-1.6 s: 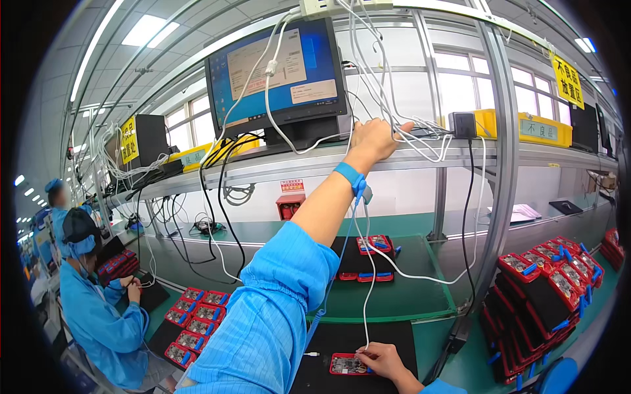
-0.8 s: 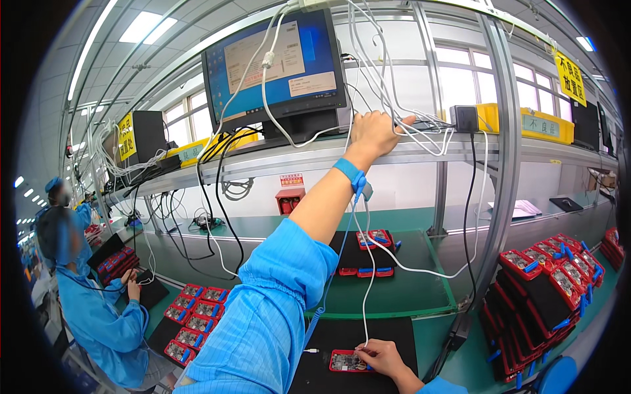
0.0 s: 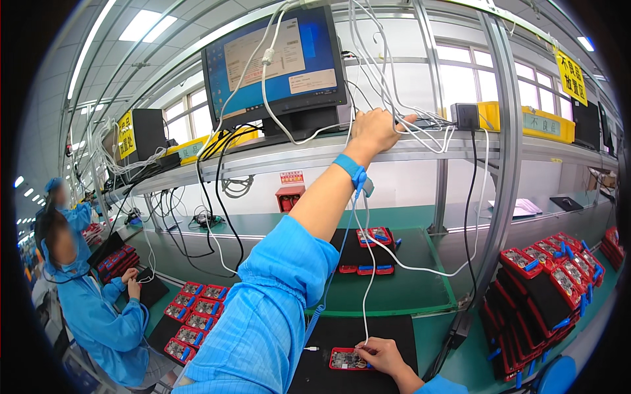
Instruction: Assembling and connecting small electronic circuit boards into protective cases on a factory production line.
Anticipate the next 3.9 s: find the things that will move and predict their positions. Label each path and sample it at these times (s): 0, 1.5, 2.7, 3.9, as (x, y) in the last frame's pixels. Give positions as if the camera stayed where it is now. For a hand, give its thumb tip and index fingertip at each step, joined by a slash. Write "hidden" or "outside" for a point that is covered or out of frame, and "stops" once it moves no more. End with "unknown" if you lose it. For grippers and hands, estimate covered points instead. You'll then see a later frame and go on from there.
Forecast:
white cable with probe pins: (371, 286) hidden (361, 301) (366, 323)
left hand: (415, 120)/(387, 125) (412, 118)/(386, 126) (340, 338)/(346, 334) (352, 354)/(352, 350)

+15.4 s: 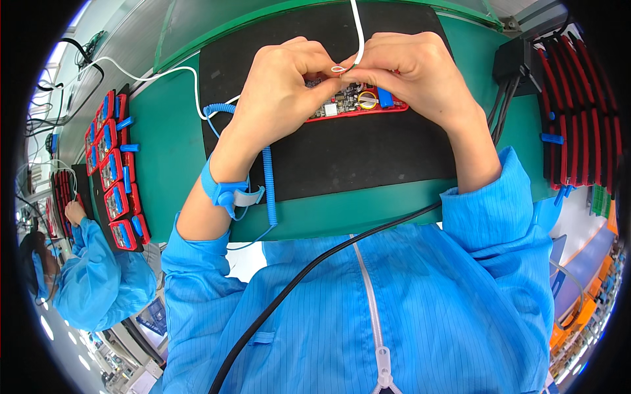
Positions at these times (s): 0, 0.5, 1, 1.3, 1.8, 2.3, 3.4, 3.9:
white cable with probe pins: (359, 28) (355, 27) (348, 24) (343, 24) (336, 14) outside outside outside
left hand: (343, 81)/(333, 74) (338, 85)/(336, 74) (339, 84)/(333, 76) (319, 97)/(326, 65) (249, 131)/(246, 121) (262, 100)/(261, 90) (283, 100)/(283, 91) (285, 100)/(286, 91)
right hand: (350, 77)/(346, 65) (347, 86)/(352, 71) (341, 74)/(344, 64) (342, 77)/(347, 66) (341, 80)/(347, 70) (346, 77)/(355, 70) stops

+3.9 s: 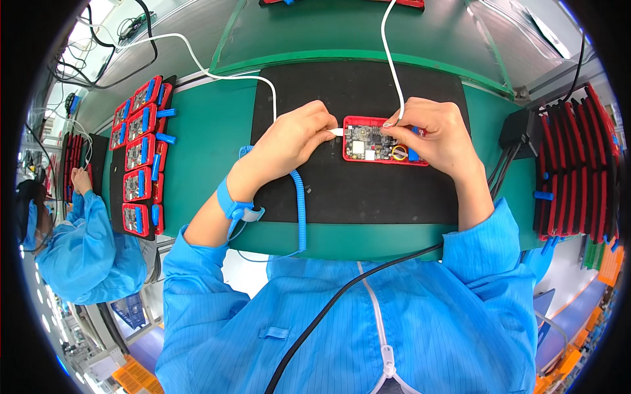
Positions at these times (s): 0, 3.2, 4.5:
white cable with probe pins: (389, 60) (386, 8) (389, 6)
white USB cable: (250, 78) hidden (185, 61)
right hand: (387, 130)/(394, 126) (376, 127)/(379, 120) (379, 127)/(381, 121)

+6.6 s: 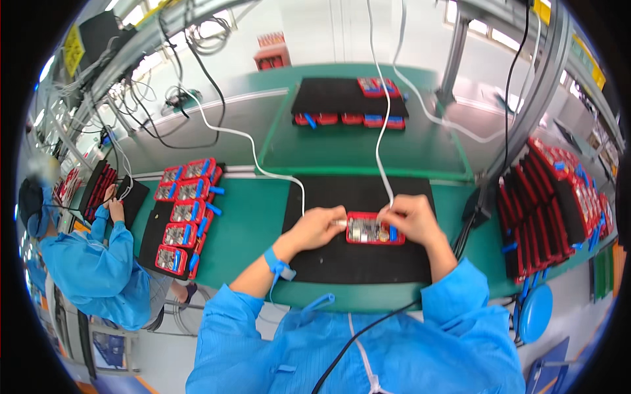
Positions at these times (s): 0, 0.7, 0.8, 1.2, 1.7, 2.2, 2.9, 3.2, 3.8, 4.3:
red case with circuit board: (375, 229) (379, 211) (367, 153) (346, 94) (350, 88) (348, 88) (348, 88) (348, 88) hidden hidden
white cable with probe pins: (378, 148) (408, 143) (406, 141) (401, 149) (402, 151) (402, 147) (395, 136) (397, 139) (400, 151) (376, 182)
white USB cable: (261, 170) (252, 138) stops
red case with circuit board: (171, 259) (171, 259) (171, 259) (171, 259) (171, 259) (171, 259) (176, 258) (182, 259) (361, 241) (366, 238)
left hand: (344, 226)/(342, 222) (357, 218)/(369, 191) (343, 159)/(358, 138) (340, 89)/(355, 86) (364, 103)/(357, 90) (297, 167)/(288, 154) (190, 266)/(154, 249) (199, 272)/(161, 242) (352, 273)/(366, 213) (367, 229)/(371, 220)
right hand: (382, 216)/(386, 214) (415, 194)/(419, 196) (414, 195)/(419, 198) (406, 206)/(412, 206) (405, 208)/(410, 208) (406, 205)/(409, 206) (405, 197)/(404, 197) (404, 197)/(404, 198) (399, 198)/(402, 197) (371, 223)/(375, 218)

